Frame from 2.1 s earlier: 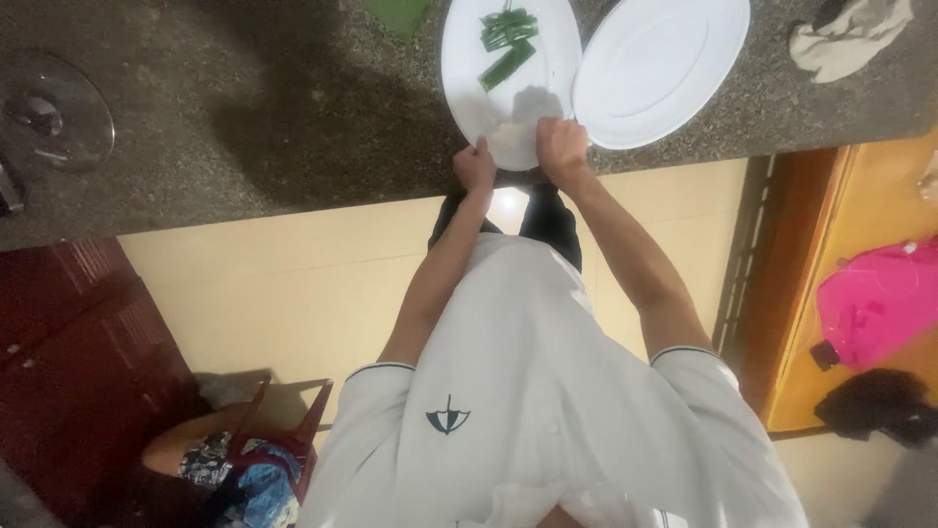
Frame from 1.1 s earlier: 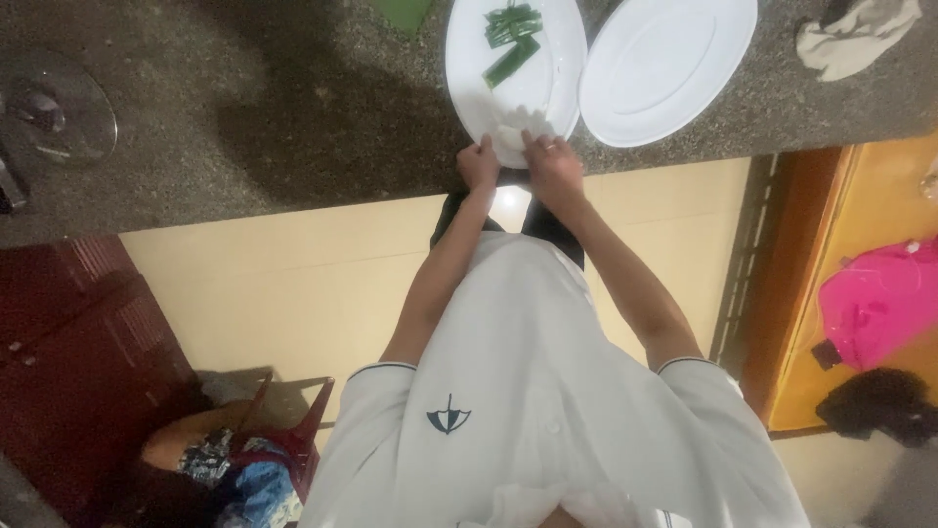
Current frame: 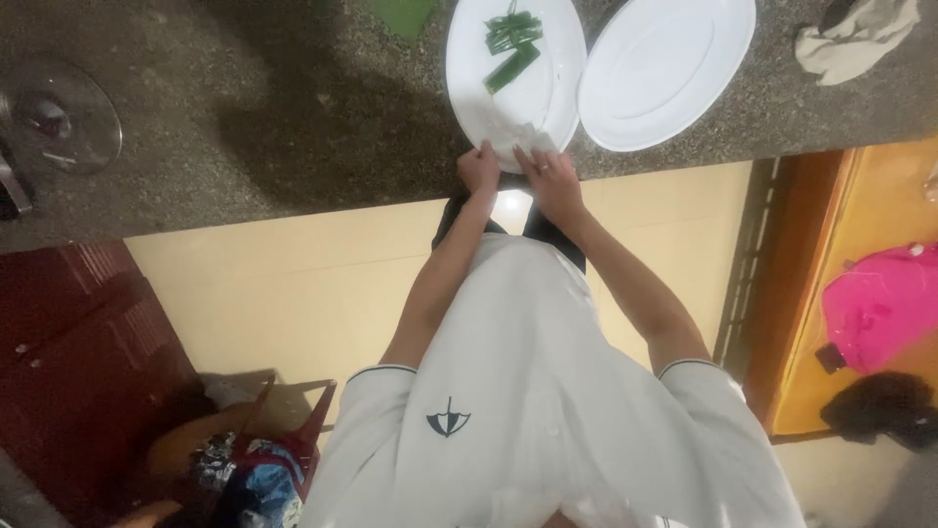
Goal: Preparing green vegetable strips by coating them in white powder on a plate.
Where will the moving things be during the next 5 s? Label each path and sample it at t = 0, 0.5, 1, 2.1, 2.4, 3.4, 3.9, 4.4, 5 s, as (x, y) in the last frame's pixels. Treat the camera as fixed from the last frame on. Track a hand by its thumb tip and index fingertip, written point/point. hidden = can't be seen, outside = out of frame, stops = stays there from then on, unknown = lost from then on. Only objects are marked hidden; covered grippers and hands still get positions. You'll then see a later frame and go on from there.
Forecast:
white plastic spoon: (510, 150) (528, 126) (519, 139) (540, 135) (525, 146) (533, 133) (532, 118) (541, 99) (541, 100)
right hand: (529, 170)/(517, 149) (546, 144)/(540, 124) (550, 141)/(550, 148) (570, 143)/(571, 145) (545, 159)/(545, 156) (555, 151)/(546, 128) (558, 132)/(557, 137) (560, 109)/(566, 109) (559, 108)/(562, 112)

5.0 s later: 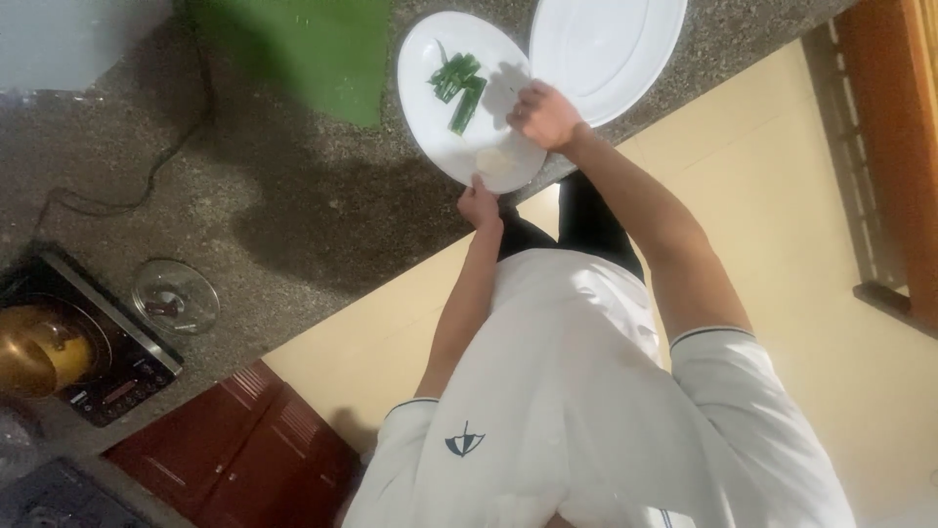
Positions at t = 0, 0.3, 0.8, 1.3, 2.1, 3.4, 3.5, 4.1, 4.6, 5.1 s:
white plastic spoon: (500, 123) (500, 154) (508, 145) (492, 132) (481, 158) (491, 160) (489, 159) (488, 165) (503, 141) (494, 155)
left hand: (474, 177)/(489, 183) (473, 177)/(491, 186) (474, 176)/(479, 180) (475, 174)/(478, 177) (469, 178)/(470, 179) (468, 175)/(469, 179) stops
right hand: (519, 121)/(523, 123) (518, 144)/(523, 145) (524, 138)/(525, 138) (501, 128)/(500, 125) (493, 155)/(492, 154) (506, 148)/(512, 154) (503, 147)/(509, 155) (508, 187)/(493, 168) (515, 144)/(513, 139) (502, 151)/(520, 155)

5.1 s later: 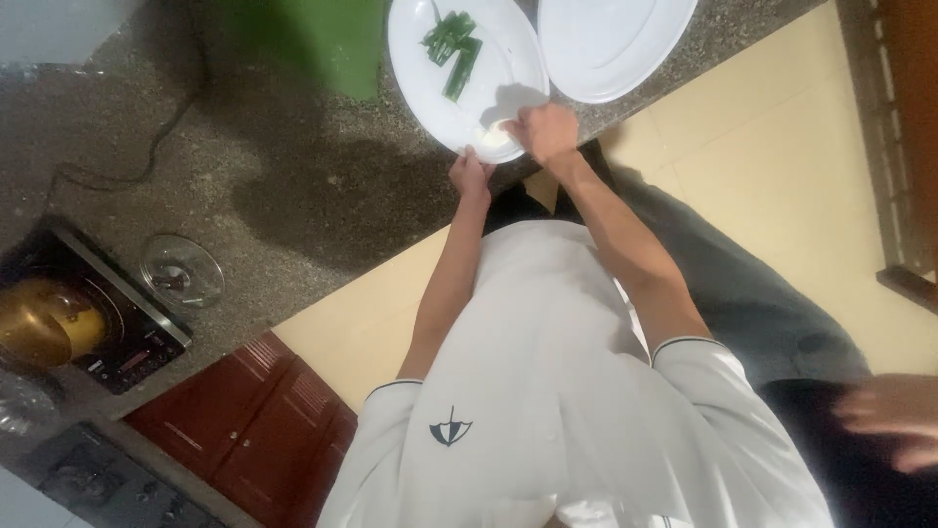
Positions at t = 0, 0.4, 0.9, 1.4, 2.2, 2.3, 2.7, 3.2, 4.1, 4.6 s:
white plastic spoon: (500, 129) (499, 132) (499, 134) (498, 131) (500, 124) (506, 119) (502, 120) (481, 110) (474, 109) (488, 117)
left hand: (466, 146)/(467, 151) (468, 145)/(468, 150) (469, 144)/(470, 150) (468, 145)/(470, 151) (469, 144)/(470, 150) (470, 145)/(471, 149) (472, 151)/(477, 148) (468, 149)/(485, 166) stops
right hand: (507, 125)/(527, 129) (501, 137)/(529, 124) (508, 130)/(532, 136) (503, 136)/(536, 136) (516, 130)/(520, 130) (518, 124)/(523, 122) (517, 104)/(514, 106) (503, 109)/(487, 118) (492, 118)/(489, 121) (511, 110)/(494, 124)

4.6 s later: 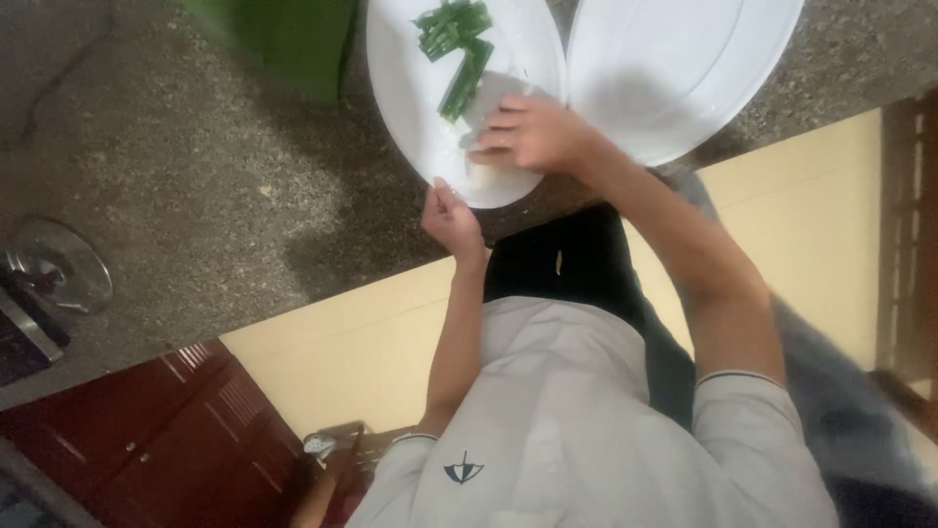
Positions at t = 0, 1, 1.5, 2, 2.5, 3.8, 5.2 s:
white plastic spoon: (465, 147) (480, 119) (482, 120) (485, 127) (490, 112) (499, 120) (514, 126)
white oval plate with greens: (466, 82) (461, 85) (462, 82) (463, 78) (459, 73) (457, 75) (450, 65)
left hand: (436, 184)/(456, 209) (438, 183)/(459, 195) (438, 182)/(461, 200) (439, 182)/(459, 206) (436, 177)/(460, 195) (437, 181)/(441, 173) (437, 180)/(447, 176)
right hand: (497, 143)/(471, 159) (511, 98)/(502, 105) (498, 107)/(506, 106) (526, 113)/(512, 123) (513, 93)/(527, 113) (531, 133)/(527, 134) (539, 136)/(535, 136)

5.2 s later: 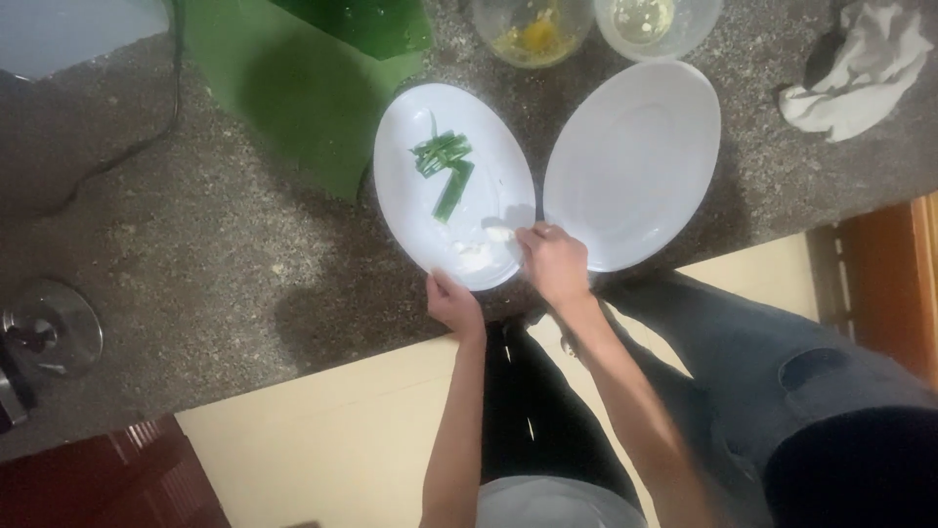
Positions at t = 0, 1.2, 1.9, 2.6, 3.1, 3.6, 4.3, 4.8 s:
white plastic spoon: (503, 235) (478, 251) (489, 239) (488, 238) (491, 239) (489, 239) (514, 230) (523, 231)
left hand: (435, 272)/(444, 269) (440, 273)/(452, 272) (441, 273)/(417, 274) (486, 234)/(469, 225) (470, 234)/(468, 226) (477, 236)/(467, 232) (475, 256)/(467, 250) (486, 259)/(465, 230)
right hand: (522, 243)/(519, 243) (491, 256)/(489, 253) (501, 245)/(500, 243) (494, 244)/(515, 252) (500, 243)/(512, 249) (500, 246)/(507, 252) (529, 242)/(535, 245) (537, 244)/(542, 247)

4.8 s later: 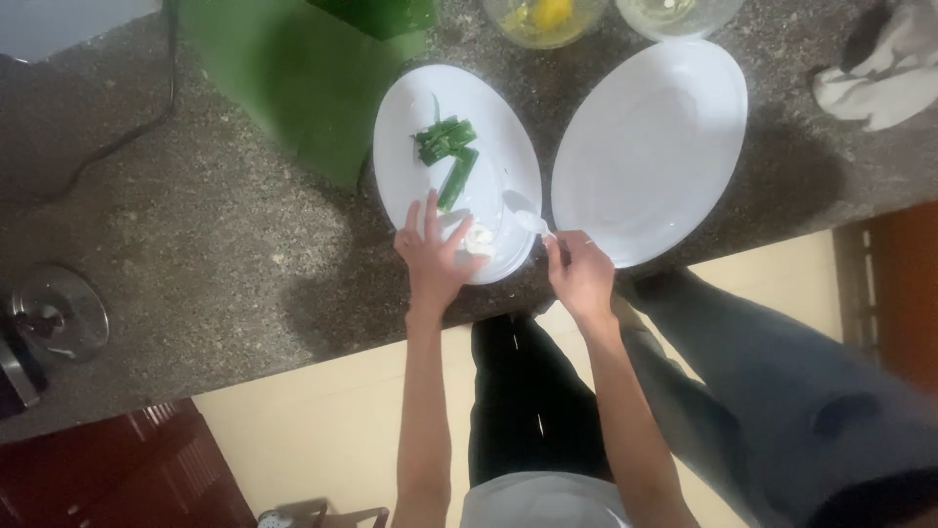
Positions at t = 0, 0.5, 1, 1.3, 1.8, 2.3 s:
white plastic spoon: (533, 224) (542, 234) (623, 217) (561, 206) (492, 206) (568, 179)
bundle of long green vegetable strips: (456, 180) (456, 180) (456, 180) (456, 180) (446, 166) (436, 166)
left hand: (493, 254)/(473, 222) (491, 253)/(477, 230) (506, 274)/(485, 231) (493, 263)/(479, 228) (436, 188)/(427, 178) (375, 245)/(360, 244)
right hand: (547, 239)/(553, 241) (556, 251)/(563, 249) (638, 250)/(640, 228) (584, 237)/(582, 220) (513, 226)/(511, 218) (572, 206)/(574, 200)

